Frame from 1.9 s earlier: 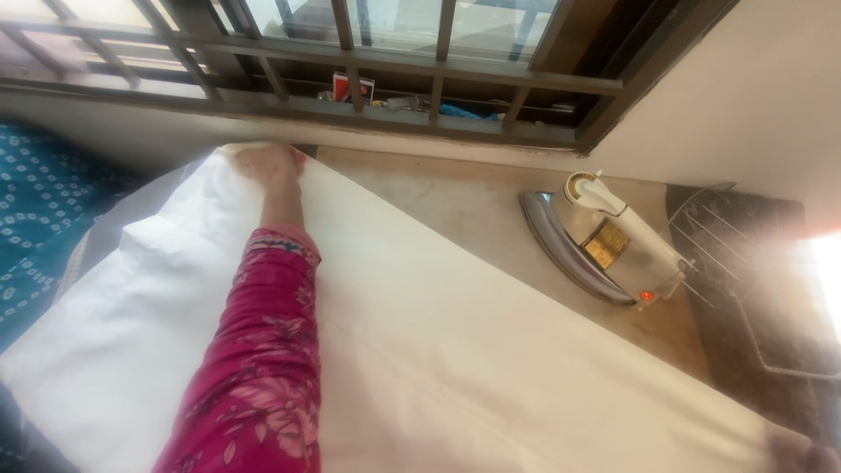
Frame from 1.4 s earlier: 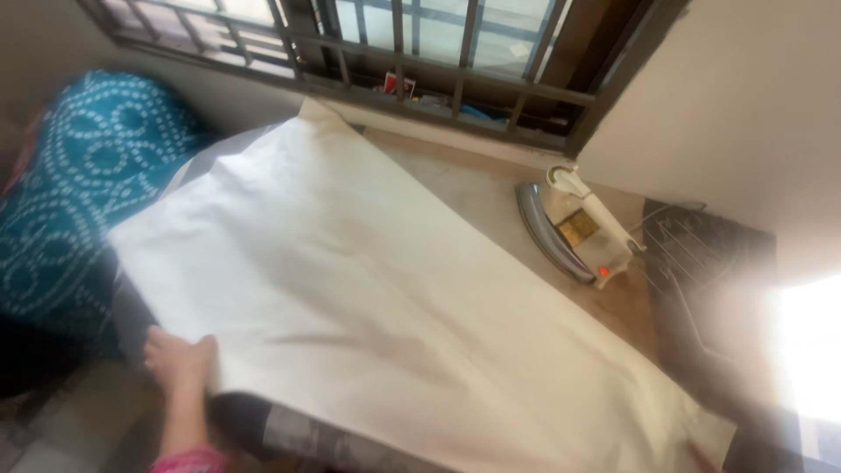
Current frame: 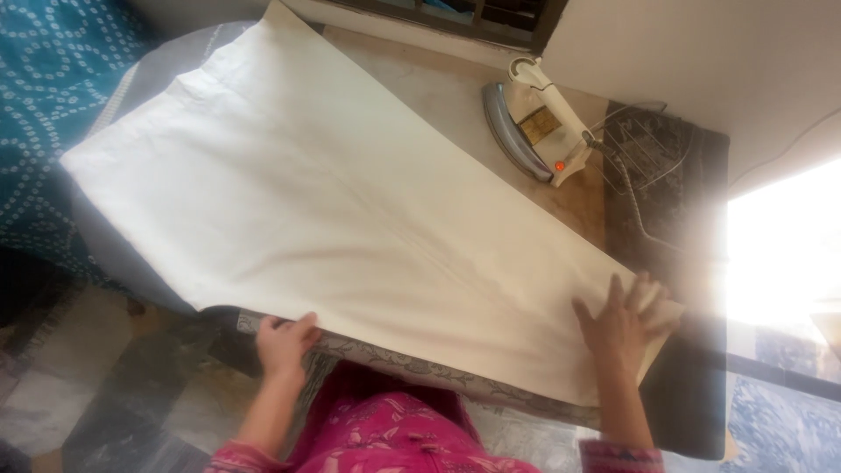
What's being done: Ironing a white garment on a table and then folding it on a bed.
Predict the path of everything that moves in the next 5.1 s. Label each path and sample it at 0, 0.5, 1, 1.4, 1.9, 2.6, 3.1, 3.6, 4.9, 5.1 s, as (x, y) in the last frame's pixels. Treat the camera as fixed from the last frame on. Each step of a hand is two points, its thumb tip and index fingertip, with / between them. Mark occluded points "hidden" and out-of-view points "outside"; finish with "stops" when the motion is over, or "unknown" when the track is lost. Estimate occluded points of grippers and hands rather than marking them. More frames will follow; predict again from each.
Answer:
cream-white trousers: (348, 223) (340, 211) (318, 198) (328, 182) stops
cream and steel electric iron: (536, 125) (536, 125) (536, 125) (528, 130) (516, 279) (599, 296) (605, 294) (560, 347) (509, 289) (545, 224)
left hand: (311, 316)/(290, 314) (334, 306)/(327, 299) (430, 301)/(436, 251) (428, 298)/(433, 249) (424, 300)/(432, 251) (424, 303)/(434, 258) (423, 304)/(433, 259) (424, 303)/(434, 258) (416, 299)/(419, 253) (415, 301)/(417, 255)
right hand: (576, 314)/(618, 283) (641, 331)/(655, 326) (536, 291)/(570, 271) (522, 99)/(539, 85) (530, 249)/(544, 238) (648, 262)/(660, 282) (646, 263)/(671, 282) (593, 332)/(597, 336) (526, 285)/(540, 271) (562, 214)/(579, 211)

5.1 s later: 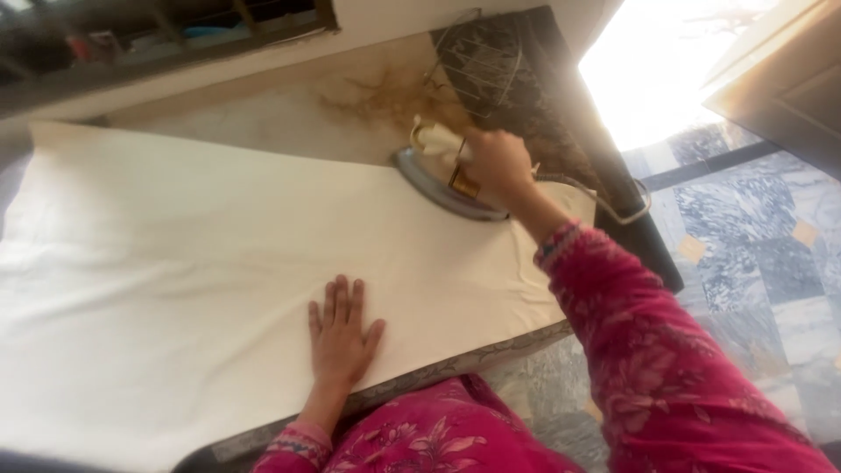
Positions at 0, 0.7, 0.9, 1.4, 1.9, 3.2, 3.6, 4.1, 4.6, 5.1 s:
cream and steel electric iron: (453, 173) (514, 295) (477, 310) (299, 367) (88, 414) (279, 355) (77, 299) (139, 303) (446, 338) (457, 306)
left hand: (380, 321)/(356, 280) (363, 337)/(330, 304) (308, 390)/(255, 380) (370, 403)/(364, 404) (371, 371)/(355, 332) (86, 365)/(28, 374) (74, 383)/(10, 394) (69, 386)/(10, 398) (79, 384)/(25, 393) (88, 378)/(34, 387)
right hand: (458, 164)/(471, 150) (536, 302)/(520, 273) (491, 319)/(479, 286) (303, 357)/(289, 345) (74, 394)/(65, 386) (290, 346)/(287, 315) (70, 276)/(66, 268) (128, 281)/(124, 272) (472, 338)/(468, 309) (475, 307)/(474, 278)

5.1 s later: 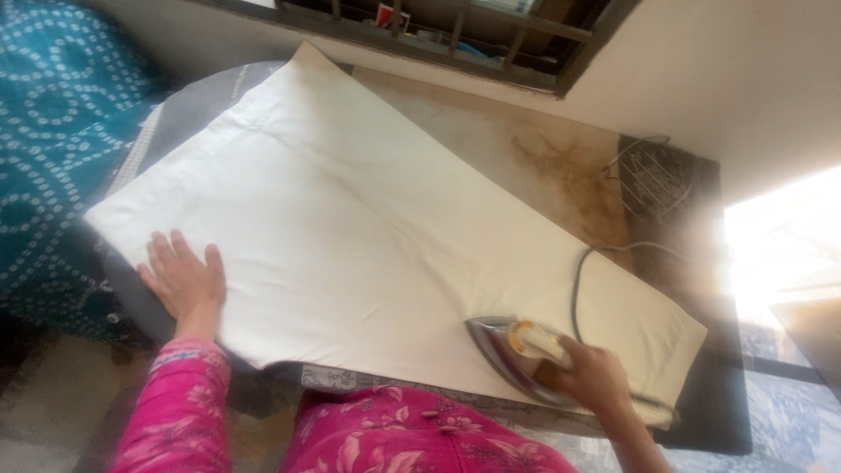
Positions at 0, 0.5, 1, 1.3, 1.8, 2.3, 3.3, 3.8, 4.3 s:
cream and steel electric iron: (532, 357) (516, 232) (506, 298) (479, 343) (429, 144) (438, 254) (310, 97) (349, 84) (347, 101)
left hand: (213, 245)/(171, 229) (212, 249)/(172, 234) (213, 250)/(170, 233) (261, 257)/(219, 230) (335, 281)/(300, 245) (328, 280)/(299, 249) (209, 263)/(169, 243) (204, 263)/(164, 241) (211, 268)/(171, 245)
right hand: (551, 366)/(559, 341) (538, 226)/(543, 212) (520, 298)/(514, 283) (489, 348)/(493, 320) (447, 123)/(449, 116) (455, 248)/(448, 235) (316, 73)/(307, 63) (359, 59)/(351, 45) (357, 82)/(342, 70)

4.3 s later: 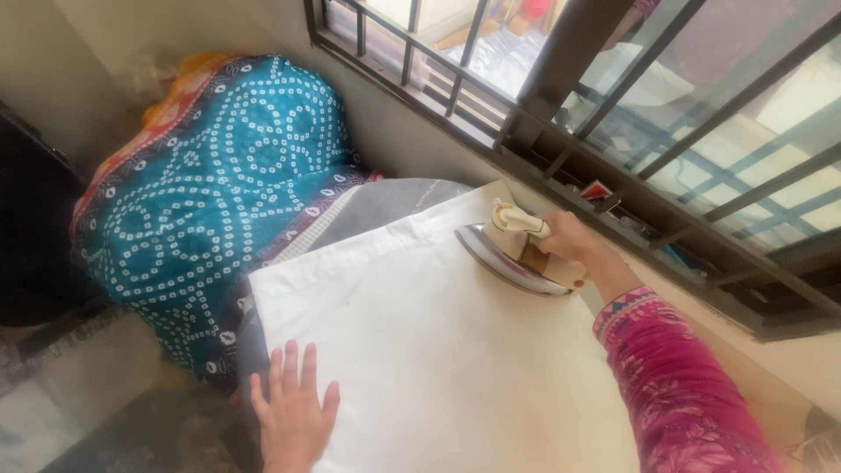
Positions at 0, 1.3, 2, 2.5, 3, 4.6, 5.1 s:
cream and steel electric iron: (519, 252) (663, 372) (791, 458) (834, 461) (834, 461) hidden hidden
right hand: (544, 247)/(531, 227) (689, 358)/(700, 370) (839, 443)/outside outside outside unknown

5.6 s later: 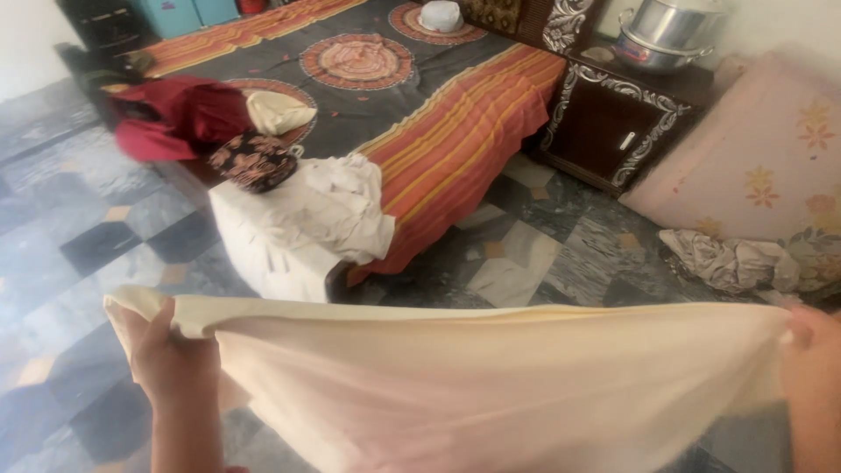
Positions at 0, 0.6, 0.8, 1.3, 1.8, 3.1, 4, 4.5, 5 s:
cream-white trousers: (473, 388) (459, 146) (470, 115) outside (447, 90) (424, 124) (409, 89) stops
white drawstring garment: (339, 200) (339, 200) (339, 200) (339, 200) (339, 200) (339, 200) (345, 193) (346, 181) (352, 188)
left hand: (164, 310)/(132, 284) (326, 58)/(311, 51) (349, 55)/(343, 51) outside (392, 116)/(380, 105) (459, 156)/(460, 153) (351, 175)/(350, 174) (360, 150)/(353, 146) (368, 167)/(358, 168)
right hand: (819, 315)/(806, 310) (673, 126)/(670, 128) (609, 83)/(610, 82) (594, 16)/(594, 11) (557, 123)/(557, 121) (499, 121)/(516, 115) (358, 175)/(356, 175) (356, 169)/(349, 169) (361, 163)/(357, 161)

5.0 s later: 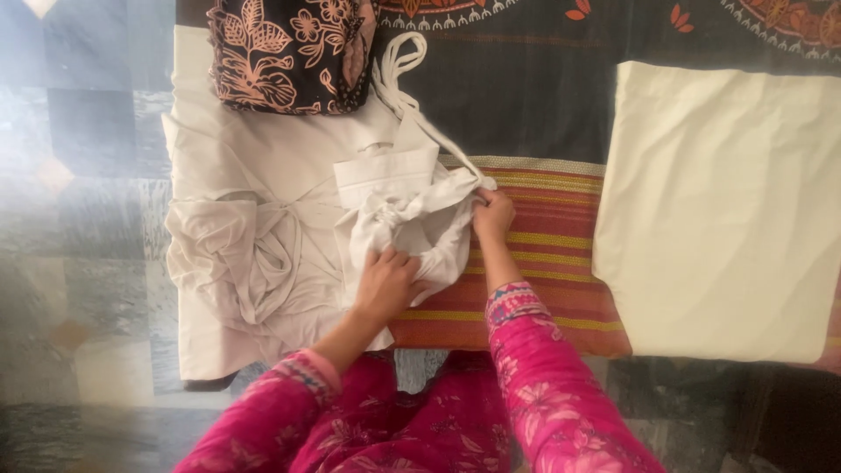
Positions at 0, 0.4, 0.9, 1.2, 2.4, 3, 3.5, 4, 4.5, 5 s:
white drawstring garment: (414, 230) (433, 228) (444, 238) (449, 241) (397, 260) (399, 252) (403, 249) (416, 259) (417, 266) (413, 266)
left hand: (428, 287)/(417, 266) (392, 265)/(401, 253) (388, 238)/(398, 214) (408, 249)/(425, 230) (331, 223)/(338, 218) (396, 245)/(404, 224) (428, 266)/(430, 255) (422, 264)/(418, 261) (427, 278)/(427, 266) (419, 283)/(412, 273)
right hand: (477, 200)/(478, 187) (421, 246)/(425, 207) (432, 286)/(442, 269) (440, 287)/(452, 262) (464, 255)/(467, 248) (472, 261)/(473, 248) (462, 258)/(461, 248) (426, 280)/(426, 291) (453, 264)/(439, 264) (436, 253)/(432, 251)

